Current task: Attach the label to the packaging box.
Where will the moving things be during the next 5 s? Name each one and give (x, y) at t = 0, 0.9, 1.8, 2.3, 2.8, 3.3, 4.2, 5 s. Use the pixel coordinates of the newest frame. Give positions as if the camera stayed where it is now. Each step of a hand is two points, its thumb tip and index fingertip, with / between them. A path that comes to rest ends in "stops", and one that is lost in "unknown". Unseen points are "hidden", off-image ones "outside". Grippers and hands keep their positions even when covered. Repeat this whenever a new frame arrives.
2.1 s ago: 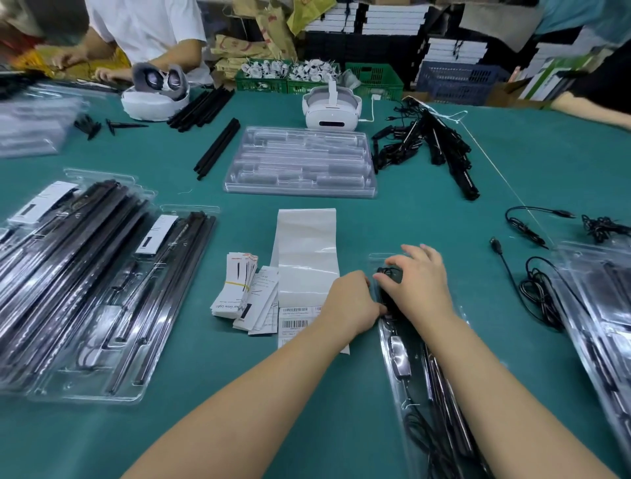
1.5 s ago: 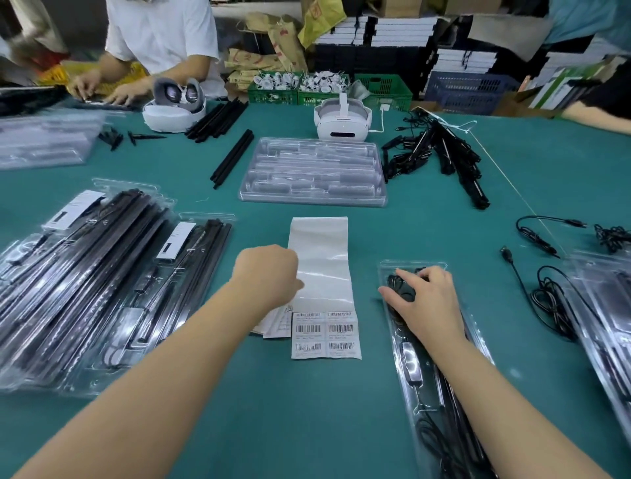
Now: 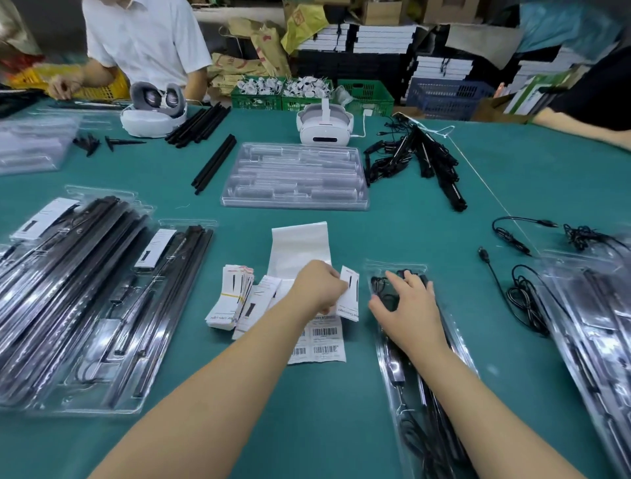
clear blister pack with black rods and cable: (422, 370) (422, 369) (424, 368) (421, 367) (427, 366) (420, 297) (418, 294) (422, 296)
small white product card: (348, 293) (381, 294) (384, 290) (384, 296) (386, 293) (339, 282) (354, 326) (352, 327)
left hand: (337, 289)/(341, 294) (363, 294)/(376, 283) (377, 285)/(375, 284) (377, 279)/(364, 270) (382, 275)/(366, 273) (315, 285)/(313, 292) (311, 324)/(316, 333) (306, 326)/(310, 339)
right hand: (373, 295)/(389, 271) (376, 294)/(388, 274) (386, 294)/(388, 278) (370, 298)/(385, 285) (368, 328)/(388, 280) (392, 320)/(355, 265) (360, 325)/(350, 319) (360, 328)/(348, 322)

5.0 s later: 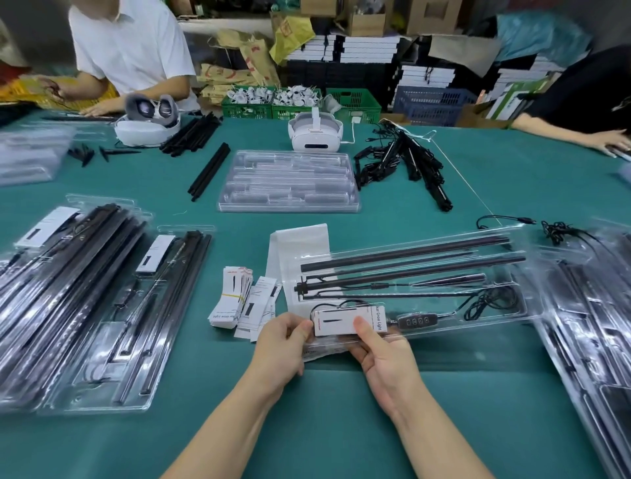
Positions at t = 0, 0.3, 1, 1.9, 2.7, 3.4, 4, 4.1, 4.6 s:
clear blister pack with black rods and cable: (412, 288) (417, 289) (412, 290) (387, 258) (441, 329) stops
strip of barcode labels: (301, 281) (301, 281) (301, 281) (301, 281) (301, 281) (314, 292) (320, 291) (321, 291) (344, 312)
left hand: (305, 321)/(309, 333) (306, 321)/(309, 335) (306, 321)/(311, 333) (302, 283)/(311, 281) (311, 294)/(293, 271) (328, 314)/(323, 286) (313, 309)/(320, 285) (309, 305)/(322, 279) (324, 250)/(340, 246)
right hand: (355, 320)/(344, 316) (356, 322)/(346, 315) (356, 319)/(343, 315) (443, 291)/(398, 309) (442, 304)/(450, 289) (342, 329)/(352, 294) (346, 325)/(351, 312) (347, 325)/(350, 313) (354, 312)/(372, 279)

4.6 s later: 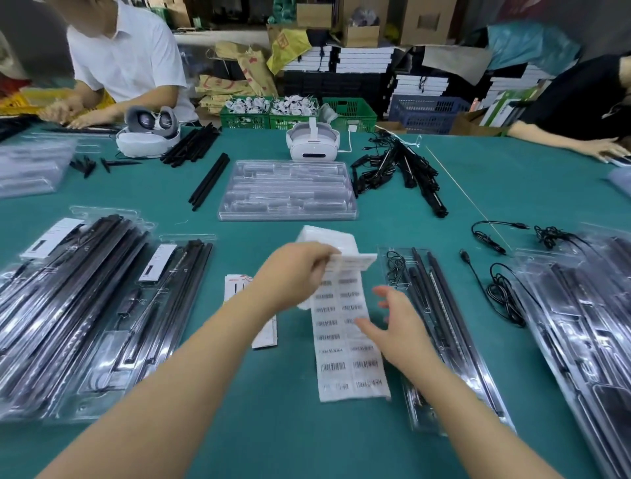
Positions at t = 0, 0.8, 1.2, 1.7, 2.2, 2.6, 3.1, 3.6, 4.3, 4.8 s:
strip of barcode labels: (343, 316) (344, 276) (333, 276) (340, 290) (343, 297) (354, 298) (326, 273) (326, 307) stops
left hand: (323, 258)/(338, 253) (300, 157)/(313, 150) (283, 153)/(295, 146) (359, 234)/(360, 206) (352, 257)/(344, 252) (336, 252)/(341, 250) (320, 311)/(332, 304) (339, 339)/(336, 338) (313, 280)/(315, 277) (323, 273)/(324, 273)
right hand: (354, 317)/(371, 285) (353, 246)/(343, 231) (353, 260)/(347, 254) (355, 240)/(350, 234) (362, 239)/(362, 228) (367, 233)/(351, 226) (383, 273)/(379, 264) (330, 305)/(329, 278) (338, 290)/(334, 275) (333, 282)/(330, 277)

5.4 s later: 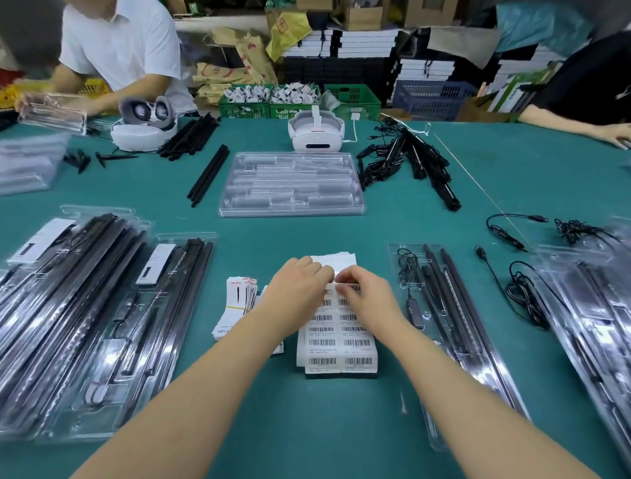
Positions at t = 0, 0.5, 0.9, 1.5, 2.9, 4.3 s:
clear blister pack with black rods and cable: (449, 334) (449, 334) (449, 334) (449, 334) (474, 312) (438, 329)
single barcode sticker: (320, 287) (316, 271) (345, 269) (407, 307) (339, 278) (458, 369)
left hand: (317, 293)/(322, 288) (320, 267)/(314, 270) (336, 268)/(350, 263) (403, 306)/(410, 298) (333, 275)/(338, 267) (465, 356)/(451, 358)
right hand: (340, 285)/(337, 283) (344, 291)/(340, 289) (380, 266)/(364, 275) (419, 305)/(416, 310) (468, 342)/(434, 294) (493, 336)/(466, 321)

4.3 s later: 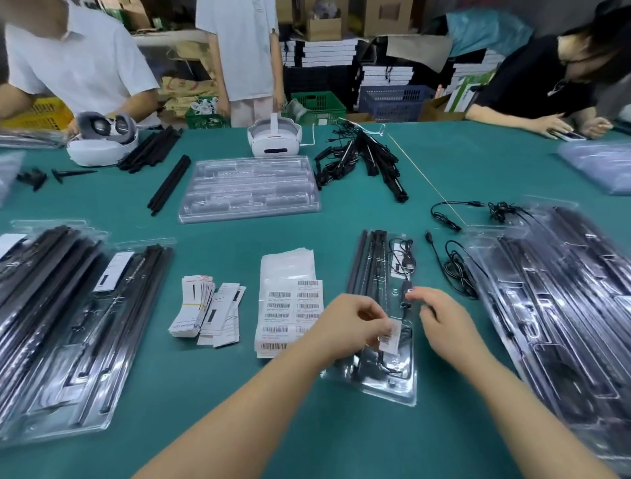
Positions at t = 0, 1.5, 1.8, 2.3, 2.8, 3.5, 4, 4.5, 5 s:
clear blister pack with black rods and cable: (380, 306) (380, 306) (380, 306) (380, 306) (380, 306) (380, 306) (383, 308) (384, 301) (427, 298)
small white product card: (399, 260) (399, 260) (399, 260) (399, 260) (399, 260) (399, 260) (400, 260) (405, 253) (402, 247)
single barcode sticker: (390, 336) (399, 347) (398, 349) (399, 348) (396, 352) (396, 352) (396, 350) (408, 349) hidden
left hand: (395, 324)/(385, 327) (400, 344)/(392, 336) (401, 346)/(394, 337) (404, 365)/(397, 313) (406, 329)/(384, 327) (409, 329)/(379, 321) (372, 315)/(359, 297) (369, 288)/(362, 292) (411, 330)/(413, 305)
right hand: (427, 307)/(405, 297) (392, 379)/(410, 322) (393, 381)/(411, 327) (392, 379)/(398, 348) (400, 373)/(404, 332) (421, 365)/(410, 335) (405, 368)/(401, 337) (417, 356)/(408, 339) (425, 318)/(413, 312)

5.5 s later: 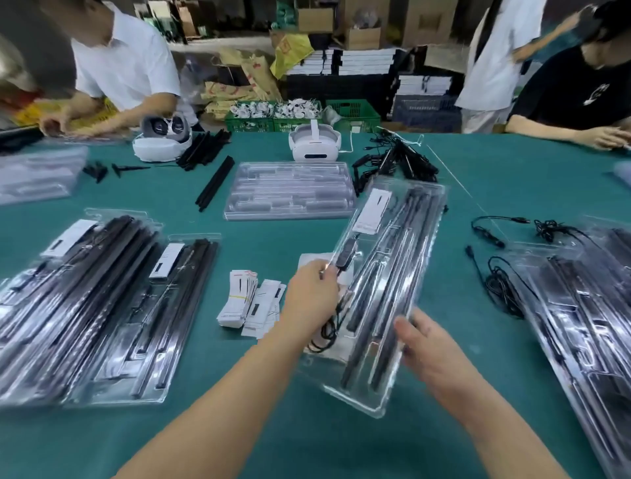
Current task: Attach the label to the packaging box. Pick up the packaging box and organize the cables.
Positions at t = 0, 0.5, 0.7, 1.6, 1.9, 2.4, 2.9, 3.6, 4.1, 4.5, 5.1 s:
clear blister pack with black rods and cable: (375, 286) (170, 311) (163, 319) (156, 313) stops
small white product card: (373, 211) (172, 237) (166, 252) (160, 256) stops
stack of clear blister packs with black rods: (580, 341) (580, 341) (580, 341) (580, 341) (580, 341) (580, 341) (580, 341) (599, 362) (527, 337) (448, 314) (470, 255)
coiled black USB cable: (501, 288) (501, 288) (501, 288) (501, 288) (501, 288) (501, 288) (501, 288) (501, 288) (512, 303) (522, 316) hidden
left hand: (329, 264)/(337, 274) (114, 292)/(121, 272) (109, 313)/(103, 282) (197, 312)/(171, 281) (203, 294)/(190, 275) (342, 327)/(341, 310) (341, 321)/(337, 303) (592, 335)/(569, 346) (504, 309)/(476, 316) (426, 292)/(406, 300) (435, 226)/(427, 238)
right hand: (391, 319)/(377, 307) (398, 340)/(405, 325) (400, 341)/(405, 324) (401, 341)/(404, 324) (400, 340)/(404, 323) (462, 305)/(469, 291) (505, 334)/(554, 289) (577, 325)/(610, 326) (517, 313)/(539, 296) (441, 300)/(476, 277) (476, 230)/(464, 236)

